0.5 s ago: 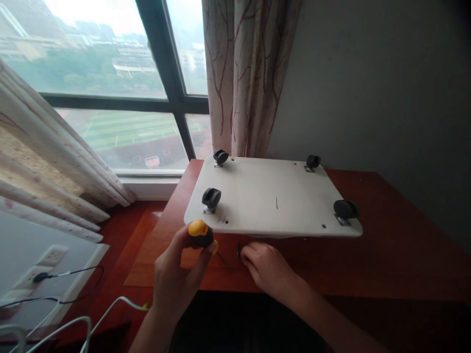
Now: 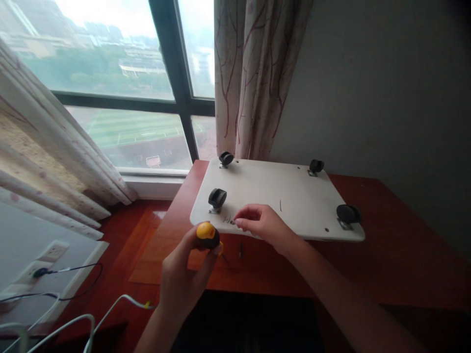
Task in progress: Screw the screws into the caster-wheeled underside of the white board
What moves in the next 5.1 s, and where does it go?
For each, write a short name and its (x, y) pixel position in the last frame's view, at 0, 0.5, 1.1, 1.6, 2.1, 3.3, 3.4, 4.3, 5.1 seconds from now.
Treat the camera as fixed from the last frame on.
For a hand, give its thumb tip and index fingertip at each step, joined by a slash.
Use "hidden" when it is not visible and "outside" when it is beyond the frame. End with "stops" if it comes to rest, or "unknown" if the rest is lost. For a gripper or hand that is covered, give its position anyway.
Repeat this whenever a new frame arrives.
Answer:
yellow and black screwdriver: (210, 238) (215, 236) (196, 191) (205, 186) (209, 186) (228, 178) (230, 175) (244, 180) (240, 183)
dark metal screw: (233, 222) (232, 221) (236, 220) (236, 220) (236, 220) (238, 220) stops
left hand: (215, 246)/(208, 228) (218, 245)/(213, 225) (205, 197)/(186, 177) (213, 190)/(193, 170) (216, 191)/(199, 173) (235, 186)/(223, 156) (237, 183)/(223, 146) (244, 178)/(243, 143) (248, 176)/(238, 152)
right hand: (236, 224)/(234, 223) (235, 220)/(234, 222) (274, 257)/(271, 233) (274, 260)/(274, 232) (273, 260)/(274, 233) (274, 260)/(273, 233) (274, 260)/(273, 233) (279, 244)/(271, 231) (279, 245)/(271, 232)

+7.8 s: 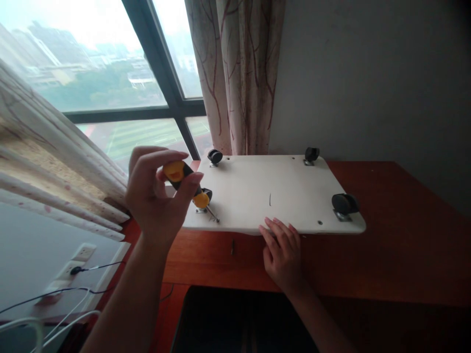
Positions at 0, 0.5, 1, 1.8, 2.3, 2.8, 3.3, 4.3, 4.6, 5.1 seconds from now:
yellow and black screwdriver: (193, 187) (191, 190) (200, 183) (198, 183) (196, 184) (197, 186) (199, 185) (197, 185) (193, 188) (203, 185)
left hand: (203, 179)/(187, 157) (200, 171)/(188, 159) (200, 174)/(191, 150) (199, 173)/(184, 148) (186, 175)/(183, 152) (194, 181)/(179, 158) (207, 185)/(193, 160) (202, 177)/(186, 158) (205, 179)/(184, 162) (204, 185)/(193, 158)

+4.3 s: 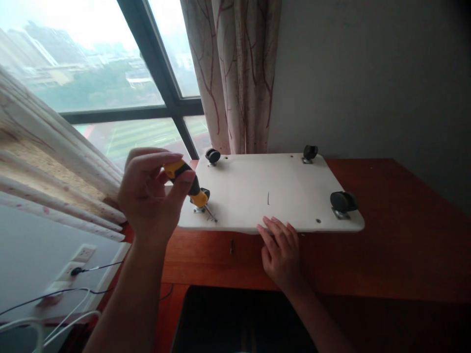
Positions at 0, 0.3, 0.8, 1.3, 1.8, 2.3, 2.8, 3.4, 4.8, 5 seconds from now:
yellow and black screwdriver: (191, 185) (187, 189) (197, 186) (195, 186) (188, 186) (193, 183) (194, 184) (191, 187) (180, 159) (187, 153)
left hand: (197, 177)/(180, 158) (199, 179)/(178, 162) (199, 185)/(186, 158) (207, 183)/(186, 158) (181, 181)/(174, 159) (187, 182)/(182, 156) (204, 187)/(183, 151) (192, 198)/(177, 161) (185, 162)/(163, 131) (192, 153)/(173, 124)
right hand: (268, 242)/(256, 228) (268, 242)/(257, 228) (268, 242)/(257, 228) (269, 242)/(257, 229) (269, 242)/(257, 228) (268, 242)/(257, 228) (268, 242)/(257, 228) (268, 242)/(257, 228) (240, 258)/(233, 260) (236, 263)/(231, 263)

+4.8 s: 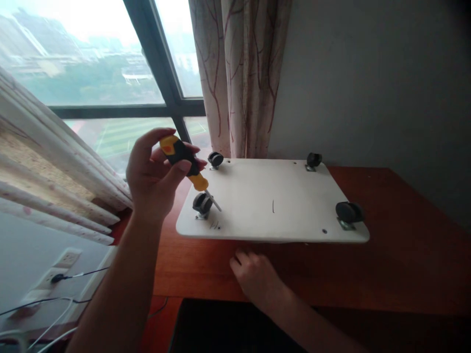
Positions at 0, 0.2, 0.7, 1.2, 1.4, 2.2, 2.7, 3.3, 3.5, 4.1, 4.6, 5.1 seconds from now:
yellow and black screwdriver: (189, 165) (196, 158) (197, 130) (199, 119) (200, 121) (211, 120) (213, 122) (215, 122) (215, 123) (222, 118) stops
left hand: (194, 168)/(173, 134) (201, 158)/(183, 127) (206, 129)/(186, 108) (208, 121)/(191, 98) (209, 121)/(192, 100) (218, 120)/(206, 101) (220, 122)/(209, 103) (221, 122)/(211, 103) (220, 123)/(212, 103) (224, 115)/(224, 98) (227, 109)/(225, 103) (227, 107)/(225, 100)
right hand: (243, 268)/(235, 270) (239, 273)/(232, 274) (232, 227)/(227, 229) (227, 156)/(228, 157) (226, 158)/(226, 160) (266, 200)/(260, 199) (283, 237)/(274, 229) (278, 241)/(274, 230) (279, 241)/(274, 230) (280, 241)/(275, 230) stops

